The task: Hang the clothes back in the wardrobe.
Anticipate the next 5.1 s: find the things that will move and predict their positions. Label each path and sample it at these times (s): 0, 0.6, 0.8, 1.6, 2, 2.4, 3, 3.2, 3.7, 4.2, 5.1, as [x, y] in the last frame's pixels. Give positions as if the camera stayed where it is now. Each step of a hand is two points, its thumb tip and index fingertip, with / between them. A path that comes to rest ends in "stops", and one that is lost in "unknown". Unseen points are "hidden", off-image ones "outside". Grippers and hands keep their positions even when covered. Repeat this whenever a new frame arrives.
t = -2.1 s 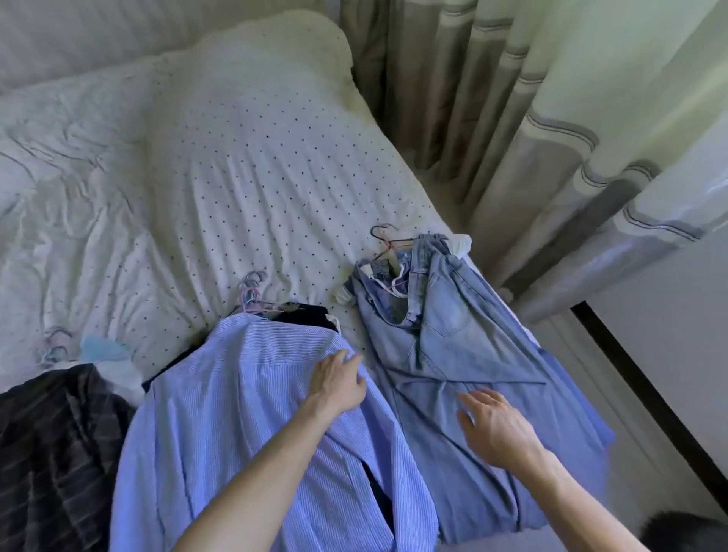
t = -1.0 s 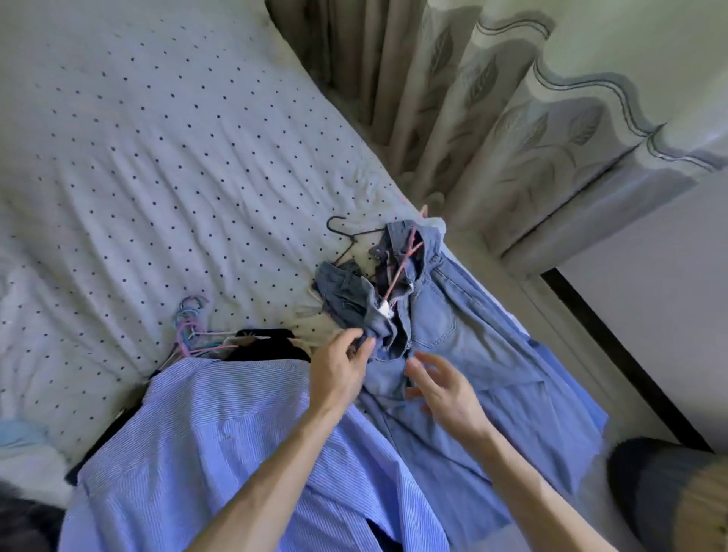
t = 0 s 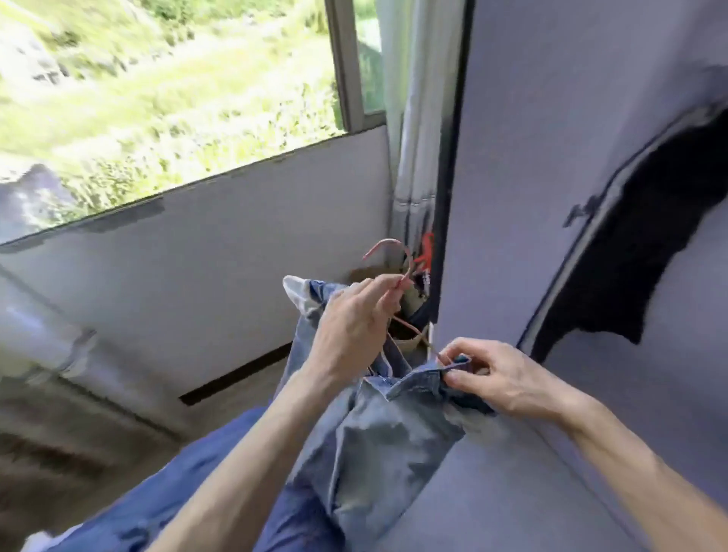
light blue jeans on pink hanger: [381, 438] [631, 420] [673, 415] [709, 329] [707, 254] [690, 258] [653, 267] [638, 262] [658, 234] stops
left hand: [392, 285]/[404, 282] outside outside [616, 131]/[642, 82] [603, 123]/[633, 82] [600, 128]/[634, 85] [597, 128]/[632, 86] [593, 129]/[626, 88] [562, 177]/[592, 137] [391, 480]/[368, 456] outside
right hand: [445, 379]/[439, 372] outside outside outside outside outside [673, 175]/[684, 164] [660, 163]/[675, 157] [653, 192]/[639, 181] [475, 377]/[454, 367] outside

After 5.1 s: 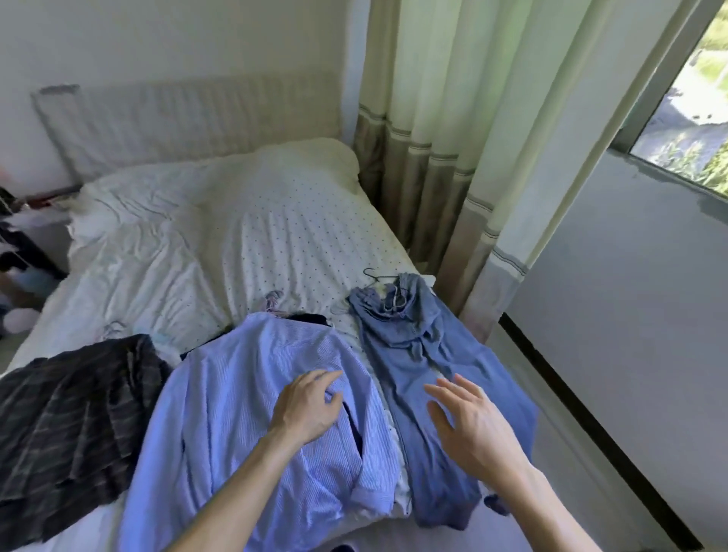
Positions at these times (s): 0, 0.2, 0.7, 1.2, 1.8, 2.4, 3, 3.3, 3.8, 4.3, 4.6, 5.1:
blue jeans on black hanger: [438, 370] [438, 370] [438, 370] [432, 364] [449, 336] [505, 404] outside outside hidden outside hidden hidden
left hand: [337, 390]/[339, 368] [344, 350]/[344, 333] [354, 323]/[351, 309] [358, 296]/[351, 292] [401, 320]/[395, 306] [472, 436]/[482, 425] unknown
right hand: [432, 415]/[426, 400] [433, 356]/[425, 343] [413, 349]/[414, 338] [409, 369]/[413, 354] [410, 300]/[411, 313] [497, 449]/[504, 460] unknown

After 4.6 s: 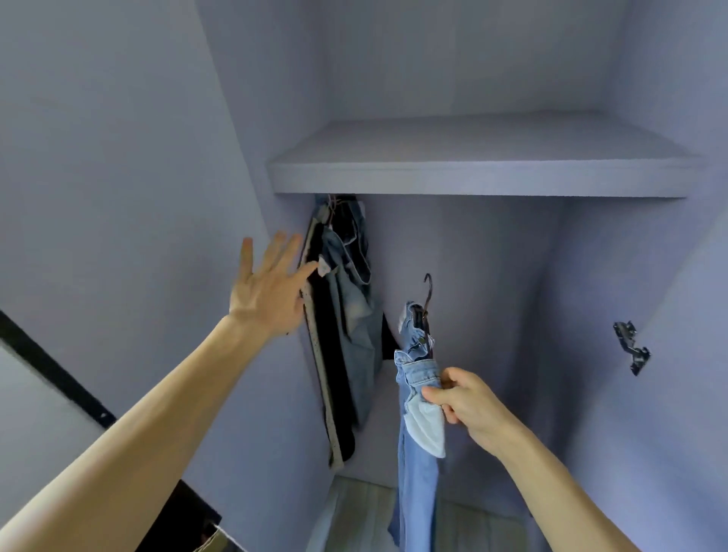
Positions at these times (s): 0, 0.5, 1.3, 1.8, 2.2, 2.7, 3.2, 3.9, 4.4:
blue jeans on black hanger: [419, 461] [400, 326] [363, 294] [365, 293] [361, 284] stops
left hand: [305, 292]/[315, 252] [219, 275]/[221, 223] [222, 275]/[223, 223] [233, 274]/[224, 221] [237, 427]/[195, 393] outside unknown
right hand: [425, 395]/[431, 394] [374, 264]/[377, 265] [330, 246]/[338, 243] [325, 247]/[333, 240] [307, 357]/[295, 353] outside unknown

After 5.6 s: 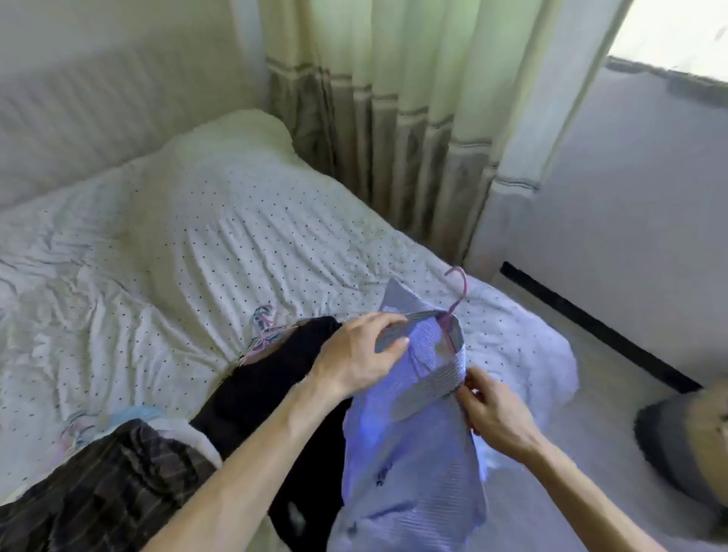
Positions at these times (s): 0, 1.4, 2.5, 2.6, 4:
blue striped shirt on hanger: [409, 444] outside hidden hidden hidden

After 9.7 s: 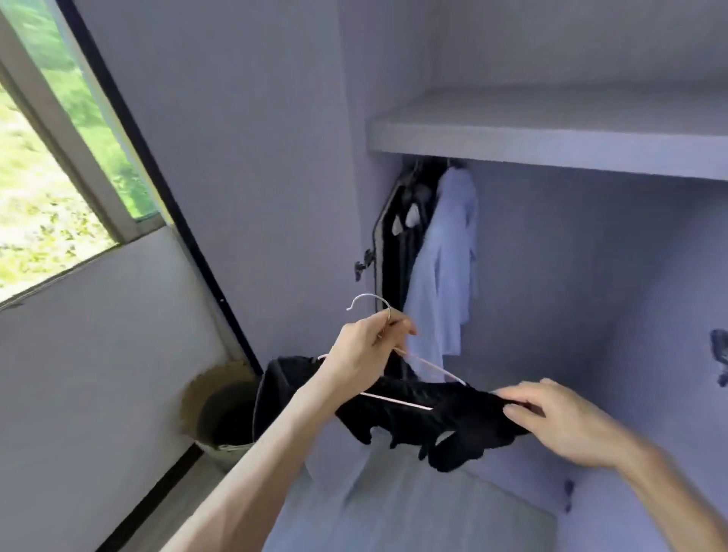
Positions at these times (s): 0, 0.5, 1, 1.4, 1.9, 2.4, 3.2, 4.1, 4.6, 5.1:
plain black top on pink hanger: [404, 415] [481, 487] [474, 388] [485, 253] [460, 266] [464, 224] hidden hidden hidden hidden
left hand: [400, 323]/[410, 335] [473, 332]/[468, 311] [363, 237]/[364, 200] [328, 230]/[334, 188] [336, 226]/[337, 183] [331, 292]/[320, 249] outside unknown
right hand: [507, 407]/[485, 410] [523, 455]/[517, 464] [497, 312]/[497, 323] [484, 209]/[487, 205] [462, 226]/[462, 228] [430, 251]/[430, 242] outside outside outside unknown

